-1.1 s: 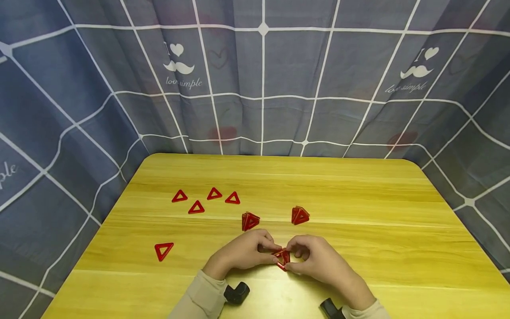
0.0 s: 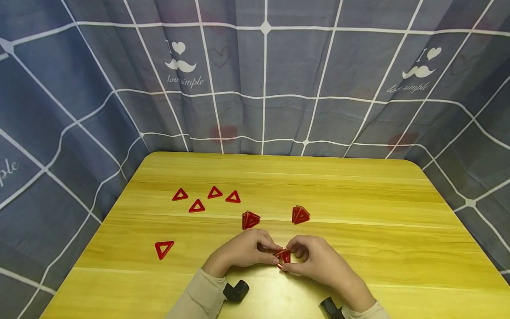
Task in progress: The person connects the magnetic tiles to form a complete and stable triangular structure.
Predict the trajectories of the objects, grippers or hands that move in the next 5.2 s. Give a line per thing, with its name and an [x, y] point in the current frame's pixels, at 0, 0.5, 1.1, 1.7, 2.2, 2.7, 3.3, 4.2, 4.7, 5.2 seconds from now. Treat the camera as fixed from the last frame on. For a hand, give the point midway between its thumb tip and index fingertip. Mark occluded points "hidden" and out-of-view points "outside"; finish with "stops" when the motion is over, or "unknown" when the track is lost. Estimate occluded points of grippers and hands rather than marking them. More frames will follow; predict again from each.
red triangular magnetic tile: [164, 248] [164, 248] [164, 248] [164, 248] [164, 248] [164, 248] [163, 248] [251, 245] [275, 252] hidden
left hand: [279, 260] [278, 263] [278, 263] [278, 260] [273, 255] [199, 246] [163, 251] [252, 252] [275, 259] [278, 258]

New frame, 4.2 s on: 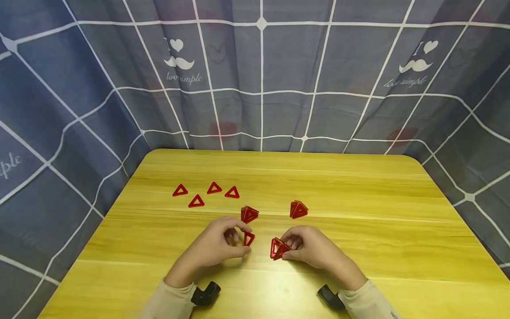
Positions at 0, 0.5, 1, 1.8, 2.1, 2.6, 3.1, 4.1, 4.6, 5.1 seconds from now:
red magnetic tile pyramid: [279, 248] [279, 247] [276, 247] [276, 245] [276, 245] [276, 242] [276, 243] [293, 235] [305, 229] [311, 226]
red triangular magnetic tile: [248, 238] [272, 245] hidden hidden hidden hidden hidden hidden hidden hidden
red triangular magnetic tile: [196, 202] [196, 202] [196, 202] [196, 202] [196, 202] [196, 202] [196, 203] [197, 205] [198, 206] [208, 204]
left hand: [249, 245] [272, 252] [275, 251] [276, 251] [276, 250] [272, 244] [229, 210] [200, 203] [201, 206] [211, 205]
right hand: [280, 253] [279, 254] [279, 256] [280, 254] [279, 255] [277, 247] [276, 251] [293, 241] [306, 235] [312, 231]

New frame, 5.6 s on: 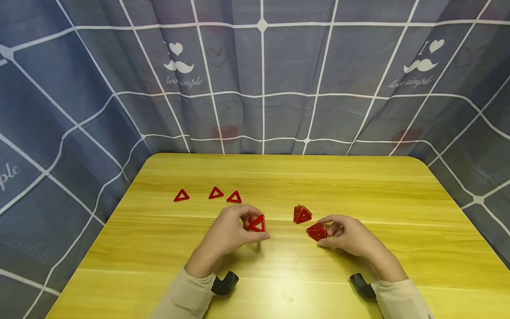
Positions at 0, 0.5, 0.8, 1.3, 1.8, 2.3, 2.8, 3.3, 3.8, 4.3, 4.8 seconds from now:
red triangular magnetic tile: [257, 225] [275, 246] [274, 248] stops
red triangular magnetic tile: [234, 198] [234, 198] [234, 198] [234, 198] [234, 198] [234, 198] [234, 198] [233, 198] [239, 192] [260, 229] [267, 244]
left hand: [264, 230] [280, 253] [277, 250] [272, 252] [246, 225] [231, 200] [236, 199] [233, 202] [240, 197] [263, 235] [268, 251]
right hand: [318, 236] [318, 233] [319, 230] [320, 227] [284, 250] [271, 252] stops

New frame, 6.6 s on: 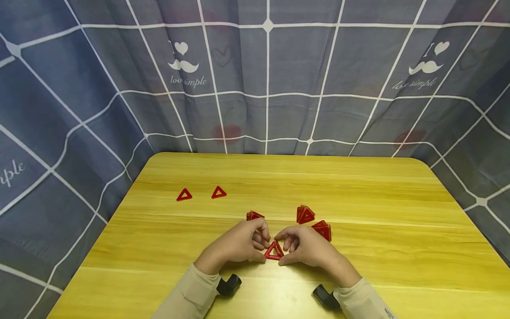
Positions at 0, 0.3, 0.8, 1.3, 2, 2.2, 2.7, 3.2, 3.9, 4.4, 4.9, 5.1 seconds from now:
red triangular magnetic tile: [218, 193] [218, 193] [218, 193] [218, 193] [219, 194] [218, 194] [221, 193] [254, 219] [268, 247] stops
left hand: [264, 253] [262, 252] [258, 246] [220, 198] [218, 196] [217, 197] [221, 197] [252, 224] [269, 252] stops

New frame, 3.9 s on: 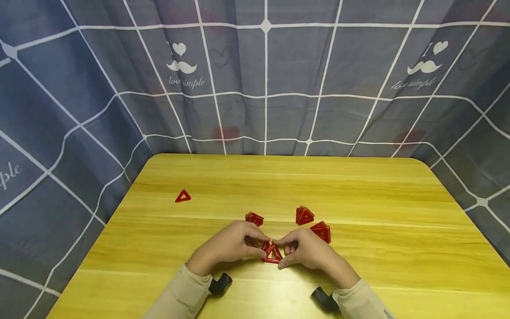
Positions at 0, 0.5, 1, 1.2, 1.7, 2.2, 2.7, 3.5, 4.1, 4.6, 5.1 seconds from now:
red triangular magnetic tile: [183, 197] [183, 197] [183, 197] [183, 197] [183, 197] [183, 197] [183, 197] [183, 197] [182, 199] [203, 199] [245, 230]
left hand: [268, 253] [267, 255] [267, 257] [267, 256] [266, 253] [264, 243] [213, 202] [184, 199] [179, 203] [201, 204] [244, 236]

